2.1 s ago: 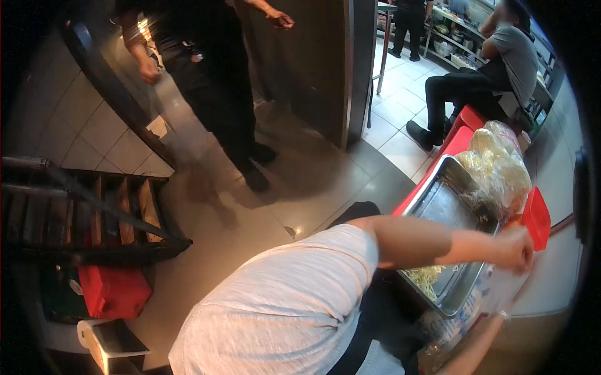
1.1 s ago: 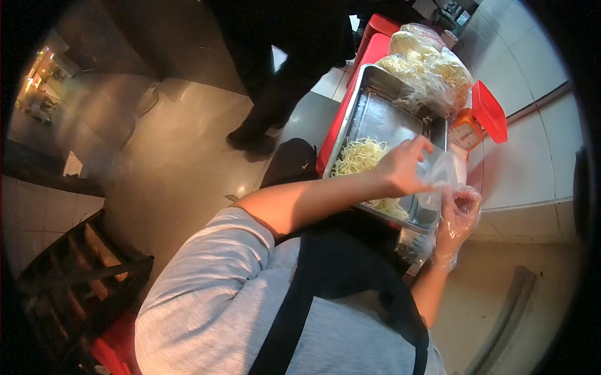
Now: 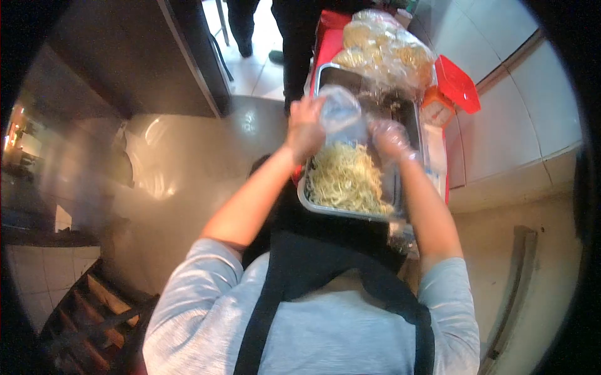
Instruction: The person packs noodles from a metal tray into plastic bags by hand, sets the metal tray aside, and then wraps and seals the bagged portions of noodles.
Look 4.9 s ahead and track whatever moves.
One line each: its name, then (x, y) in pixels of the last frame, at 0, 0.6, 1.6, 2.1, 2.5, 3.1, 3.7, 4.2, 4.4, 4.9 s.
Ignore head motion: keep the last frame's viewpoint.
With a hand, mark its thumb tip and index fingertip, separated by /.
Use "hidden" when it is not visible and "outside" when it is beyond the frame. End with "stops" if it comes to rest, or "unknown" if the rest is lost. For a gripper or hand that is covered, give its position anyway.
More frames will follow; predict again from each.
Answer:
small clear plastic noodle bag: (338, 111) (340, 111) (394, 111) (389, 124) (376, 132) (372, 137) (378, 126) (381, 122) (372, 119) (365, 96)
loose yellow noodles: (346, 178) (346, 185) (378, 178) (351, 178) stops
left hand: (315, 119)/(325, 95) (320, 120)/(326, 96) (375, 148)/(400, 133) (381, 131)/(390, 121) (367, 120)/(375, 104) (367, 103)/(375, 100) (393, 104)/(406, 89) (393, 101)/(398, 81) (377, 97)/(382, 80) (365, 72)/(369, 54)
right hand: (369, 125)/(369, 128) (344, 196)/(338, 168) (401, 126)/(394, 122) (393, 112)/(383, 104) (386, 98)/(382, 89) (399, 134)/(402, 115) (397, 118)/(399, 92) (449, 30)/(448, 25) (432, 29)/(430, 24) (412, 48)/(407, 49)

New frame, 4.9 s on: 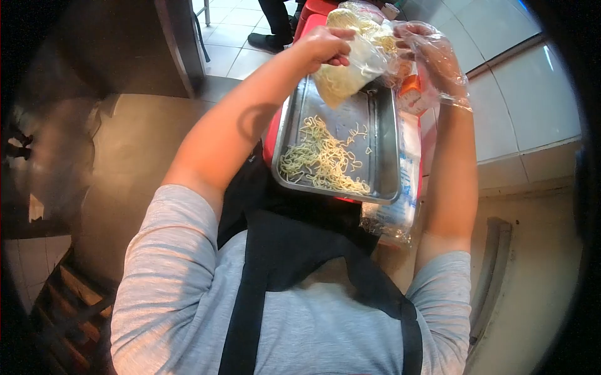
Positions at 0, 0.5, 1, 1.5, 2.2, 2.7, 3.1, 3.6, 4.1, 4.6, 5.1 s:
small clear plastic noodle bag: (346, 75) (323, 71) (325, 75) (321, 79) (322, 76) (341, 72) (346, 103) (346, 97) (330, 100) (343, 56) (338, 78)
loose yellow noodles: (321, 157) (321, 157) (319, 170) (298, 160) (299, 162) (339, 145) (387, 84) hidden hidden hidden hidden
left hand: (348, 52)/(353, 36) (311, 64)/(311, 42) (312, 71)/(312, 46) (312, 68)/(308, 43) (313, 69)/(310, 46) (347, 59)/(348, 37) (358, 87)/(360, 61) (348, 77)/(347, 51) (326, 77)/(333, 75) (353, 24)/(355, 19) (331, 63)/(340, 52)
right hand: (399, 33)/(393, 33) (326, 115)/(332, 96) (348, 152)/(346, 140) (317, 162)/(310, 144) (302, 177)/(288, 159) (332, 135)/(338, 131) (379, 63)/(373, 67) (355, 57)/(358, 53) (357, 96)/(355, 87) (328, 145)/(346, 116) (307, 174)/(289, 165)

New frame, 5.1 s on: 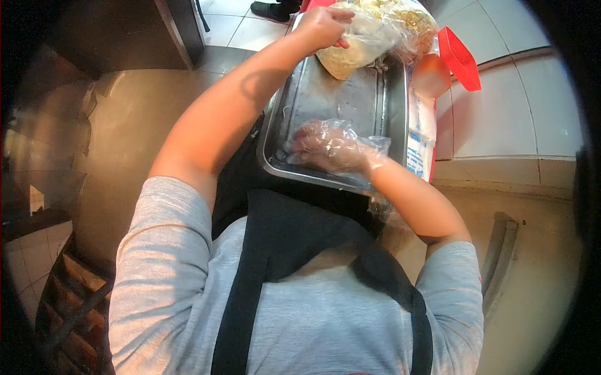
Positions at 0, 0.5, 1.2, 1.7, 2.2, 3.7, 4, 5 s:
small clear plastic noodle bag: (351, 49) (336, 48) (347, 53) (358, 83) (384, 65) (458, 48) stops
left hand: (342, 32)/(353, 20) (308, 43)/(326, 22) (324, 42)/(337, 24) (365, 66)/(371, 42) (405, 45)/(392, 36) (411, 135)/(425, 134) (318, 92)/(330, 81) (298, 108)/(293, 81)
right hand: (311, 157)/(291, 146) (294, 130)/(289, 117) (308, 175)/(329, 174) (404, 37)/(399, 28) (379, 165)/(381, 160) (393, 97)/(390, 95) (342, 149)/(351, 120) (462, 173)/(459, 159)

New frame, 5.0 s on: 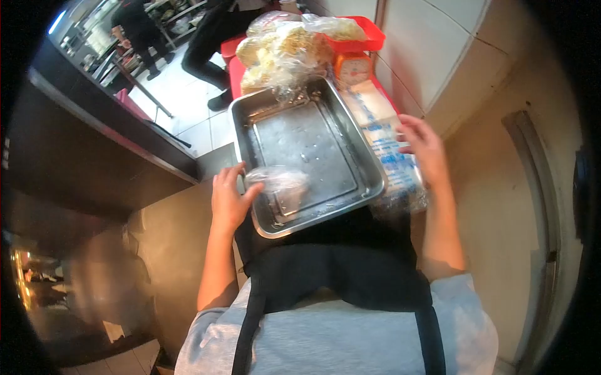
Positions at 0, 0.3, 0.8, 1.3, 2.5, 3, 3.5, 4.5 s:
rectangular metal tray: (302, 155) (304, 156) (397, 177) (469, 260) (435, 198) (436, 203) stops
left hand: (254, 182)/(240, 167) (262, 188)/(251, 170) (248, 200)/(262, 148) (281, 169)/(282, 157) (334, 218)/(344, 208) (328, 222)/(330, 216) (324, 227)/(323, 225) (433, 165)/(430, 159)
right hand: (404, 128)/(400, 118) (364, 161)/(361, 148) (487, 229)/(483, 186) (494, 308)/(503, 291) (467, 210)/(474, 203) (372, 137)/(368, 123) (362, 134)/(361, 130) (479, 199)/(480, 194)

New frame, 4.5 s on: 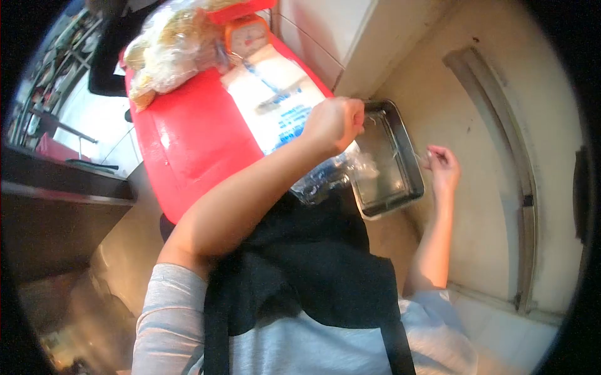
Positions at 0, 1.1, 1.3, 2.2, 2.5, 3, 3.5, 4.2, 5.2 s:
small clear plastic noodle bag: hidden outside (28, 201) (124, 273) (136, 266) hidden (67, 301) (132, 170) (168, 179)
left hand: (361, 128)/(355, 122) (187, 181)/(167, 165) (157, 173)/(127, 158) (157, 167)/(147, 154) (153, 172)/(147, 163) (97, 182)/(84, 179) (120, 156)/(113, 152) (177, 126)/(178, 121) (182, 166)/(184, 165)

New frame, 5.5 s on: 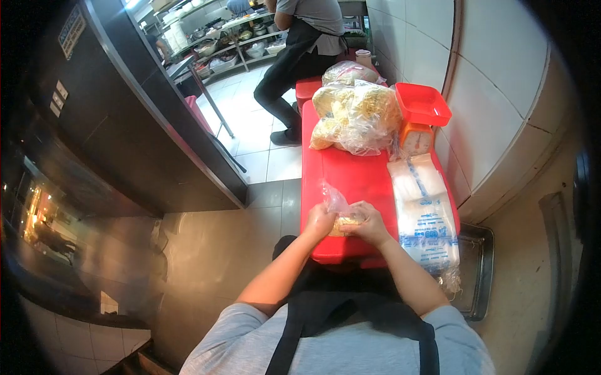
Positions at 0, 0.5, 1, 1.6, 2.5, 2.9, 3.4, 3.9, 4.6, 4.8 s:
small clear plastic noodle bag: (344, 217) (332, 236) (349, 250) (341, 256) (352, 258) (347, 253) (349, 254) (343, 239) (316, 176) (311, 176)
small clear plastic noodle bag: hidden hidden hidden hidden hidden hidden (378, 112) (378, 112) (369, 96) (374, 108)
left hand: (336, 210)/(335, 208) (340, 244)/(335, 224) (344, 252)/(336, 244) (332, 236)/(326, 235) (344, 264)/(335, 264) (342, 258)/(337, 241) (336, 248)/(328, 249) (323, 237)/(332, 233) (328, 197)/(321, 177) (324, 189)/(314, 167)
right hand: (342, 230)/(346, 213) (341, 238)/(345, 232) (348, 245)/(353, 224) (353, 255)/(363, 258) (354, 252)/(350, 252) (350, 262)/(363, 247) (366, 246)/(375, 247) (359, 216)/(358, 206) (377, 72)/(375, 78) (379, 56)/(383, 63)

